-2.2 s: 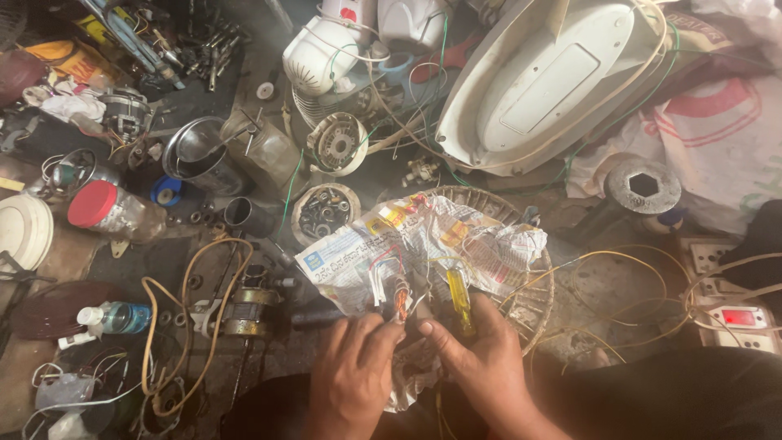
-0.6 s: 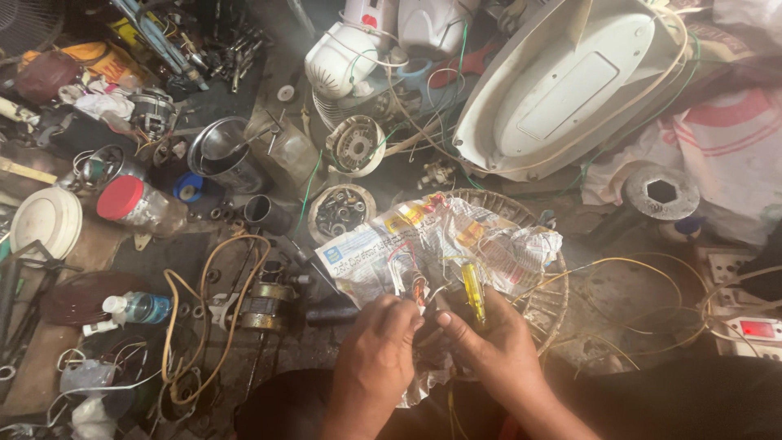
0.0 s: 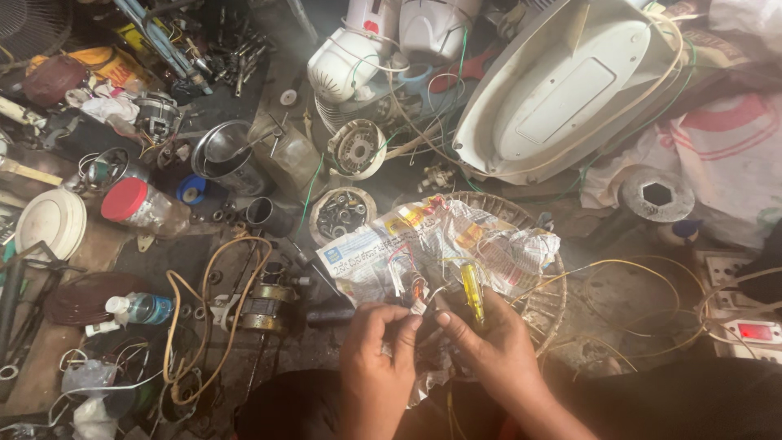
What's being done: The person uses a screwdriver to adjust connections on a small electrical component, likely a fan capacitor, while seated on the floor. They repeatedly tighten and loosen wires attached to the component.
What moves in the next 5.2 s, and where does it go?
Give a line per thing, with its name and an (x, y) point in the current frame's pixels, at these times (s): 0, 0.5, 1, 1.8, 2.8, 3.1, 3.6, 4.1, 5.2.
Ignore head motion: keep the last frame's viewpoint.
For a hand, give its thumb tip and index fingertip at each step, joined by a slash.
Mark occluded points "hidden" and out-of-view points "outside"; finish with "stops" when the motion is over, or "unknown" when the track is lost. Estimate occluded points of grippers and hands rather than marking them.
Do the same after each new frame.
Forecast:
copper-wound motor stator: (417, 306) (414, 305) (417, 303) (417, 303) (428, 296) (429, 297) (429, 293) (432, 291) (429, 298)
left hand: (417, 318)/(403, 317) (399, 309)/(401, 310) (417, 326)/(410, 312) (431, 325)/(418, 312) (429, 326)/(442, 301) (431, 325)/(438, 315) (437, 320)/(440, 309) (438, 315)/(438, 307) (445, 324)/(436, 321)
right hand: (443, 316)/(446, 296) (443, 316)/(449, 299) (445, 318)/(447, 300) (441, 312)/(453, 290) (458, 303)/(466, 295) (459, 304)/(469, 302) (457, 301)/(476, 304) (459, 299)/(466, 296) (459, 310)/(475, 315)

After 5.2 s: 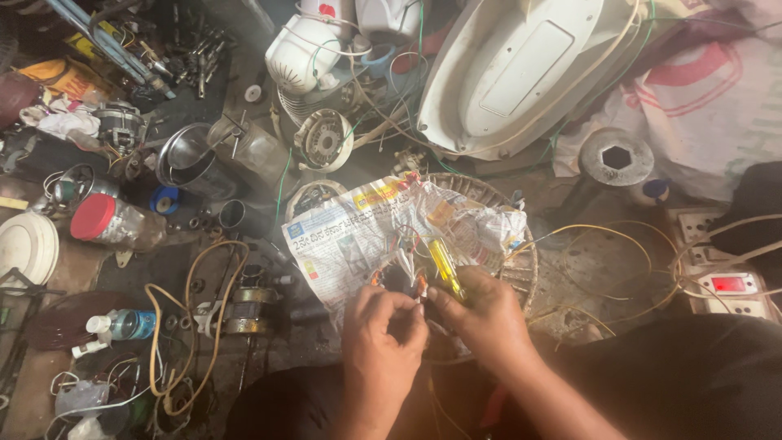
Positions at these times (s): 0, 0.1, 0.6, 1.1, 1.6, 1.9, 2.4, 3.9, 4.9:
yellow-handled screwdriver: (445, 266) (445, 265) (449, 264) (520, 290) (491, 367) (487, 377) (476, 374) (502, 345) (515, 333)
left hand: (418, 311)/(408, 308) (417, 310)/(407, 305) (417, 312)/(409, 302) (419, 324)/(420, 300) (423, 322)/(429, 296) stops
right hand: (434, 294)/(451, 299) (435, 292)/(449, 298) (442, 285)/(447, 293) (473, 300)/(474, 293) (460, 343)/(465, 323) (453, 349)/(458, 331) (447, 351)/(449, 331) (459, 324)/(458, 324) (475, 315)/(471, 318)

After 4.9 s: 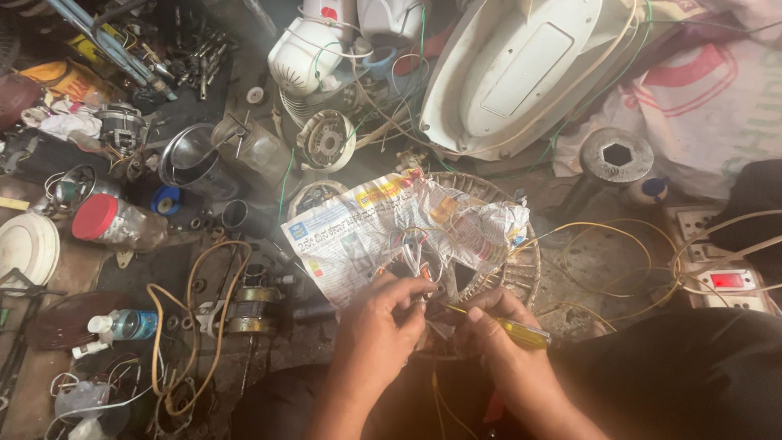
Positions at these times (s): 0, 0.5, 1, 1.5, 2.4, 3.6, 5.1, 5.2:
yellow-handled screwdriver: (516, 330) (519, 322) (532, 317) (508, 289) (458, 276) (465, 261) (478, 279) (479, 279)
left hand: (422, 308)/(429, 287) (420, 306)/(405, 295) (430, 316)/(422, 314) (402, 311)/(392, 301) (419, 287)/(411, 289) (414, 305)/(406, 293) (406, 293)/(416, 293) (405, 292)/(416, 291)
right hand: (476, 312)/(472, 316) (488, 305)/(478, 305) (501, 296)/(483, 302) (475, 292)/(470, 288) (433, 299)/(450, 286) (451, 274)/(454, 287) (462, 299)/(451, 288) (463, 299)/(452, 288)

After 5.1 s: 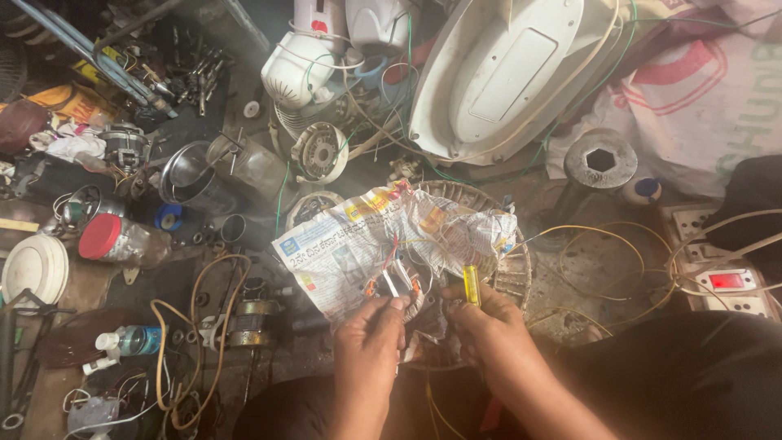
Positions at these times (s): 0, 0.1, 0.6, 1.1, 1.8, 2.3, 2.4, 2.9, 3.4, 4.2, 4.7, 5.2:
yellow-handled screwdriver: (472, 287) (472, 287) (470, 287) (469, 287) (471, 289) (494, 283) (494, 280) (497, 283) (490, 286) (490, 282) (471, 298) (457, 300)
left hand: (399, 303)/(410, 303) (398, 302)/(410, 301) (395, 301)/(409, 299) (412, 308)/(415, 309) (421, 334)/(420, 321) (416, 334)/(417, 321) (416, 333)/(418, 315) (362, 322)/(353, 305) (373, 328)/(363, 321) (351, 303)/(346, 285) (352, 314)/(348, 295) (357, 310)/(351, 291)
right hand: (456, 307)/(445, 296) (456, 308)/(446, 296) (456, 308)/(446, 297) (454, 306)/(443, 296) (446, 303)/(438, 292) (471, 286)/(464, 289) (474, 287)/(466, 286) (475, 296)/(466, 286) (469, 304)/(459, 293) (468, 299)/(463, 278) (457, 307)/(462, 283) (444, 316)/(445, 309)

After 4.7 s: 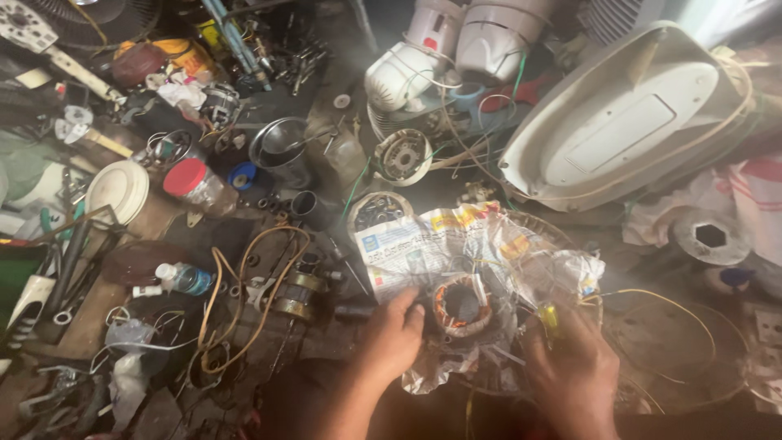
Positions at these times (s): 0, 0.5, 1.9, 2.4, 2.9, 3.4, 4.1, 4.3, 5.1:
yellow-handled screwdriver: (549, 323) (528, 322) (534, 311) (532, 306) (535, 308) (523, 321) (506, 365) (517, 352) (519, 354)
copper-wound motor stator: (462, 308) (473, 306) (478, 314) (478, 305) (476, 303) (457, 324) (448, 326) stops
left hand: (419, 306)/(415, 288) (429, 304)/(423, 285) (464, 310)/(446, 301) (462, 304)/(441, 292) (459, 315)/(436, 291) (431, 344)/(414, 315) (417, 342)/(409, 314) (436, 345)/(430, 328) (465, 363)/(465, 350)
right hand: (533, 327)/(542, 306) (513, 333)/(512, 328) (528, 333)/(515, 312) (527, 330)/(513, 307) (527, 328)/(513, 309) (514, 336)/(510, 314) (502, 378)/(504, 349) (501, 365)/(517, 354) (505, 371)/(515, 361)

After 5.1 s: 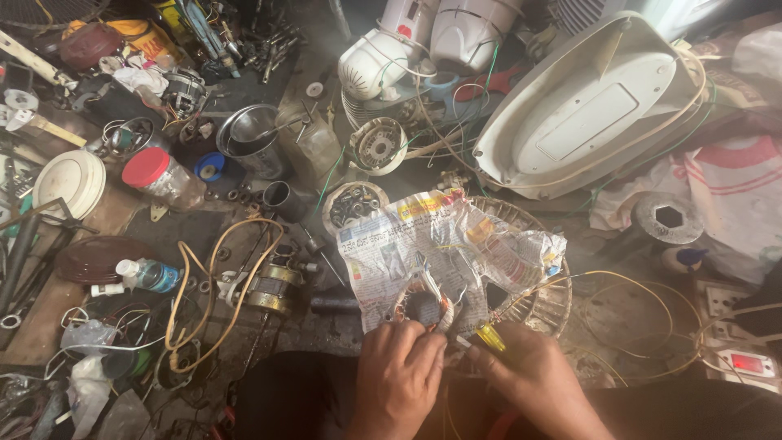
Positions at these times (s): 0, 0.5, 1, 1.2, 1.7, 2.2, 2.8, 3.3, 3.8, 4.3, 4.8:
yellow-handled screwdriver: (492, 340) (498, 339) (497, 339) (498, 337) (497, 337) (496, 336) (530, 257) (469, 223) (561, 227) (576, 220) (555, 231)
copper-wound motor stator: (423, 310) (424, 311) (426, 314) (426, 314) (426, 312) (430, 312) (424, 315) (413, 318) (419, 318) (435, 315) (486, 311)
thin yellow lead wire: (621, 275) (621, 275) (621, 275) (621, 275) (621, 275) (621, 275) (625, 280) (607, 283) (627, 288) (656, 278) (656, 273)
left hand: (441, 351)/(440, 338) (426, 336)/(413, 313) (392, 308)/(386, 295) (394, 313)/(386, 296) (401, 308)/(387, 292) (435, 278)/(416, 279) (410, 307)/(403, 299) (406, 313)/(396, 309) (398, 303)/(395, 297) (405, 285)/(387, 264) (484, 239)/(493, 228)
right hand: (479, 357)/(489, 347) (486, 355)/(499, 334) (489, 353)/(500, 336) (488, 351)/(499, 333) (490, 351)/(500, 331) (491, 354)/(498, 327) (509, 270)/(518, 271) (468, 235)/(479, 230) (531, 237)/(526, 245) (544, 231)/(534, 248) (528, 238)/(520, 243)

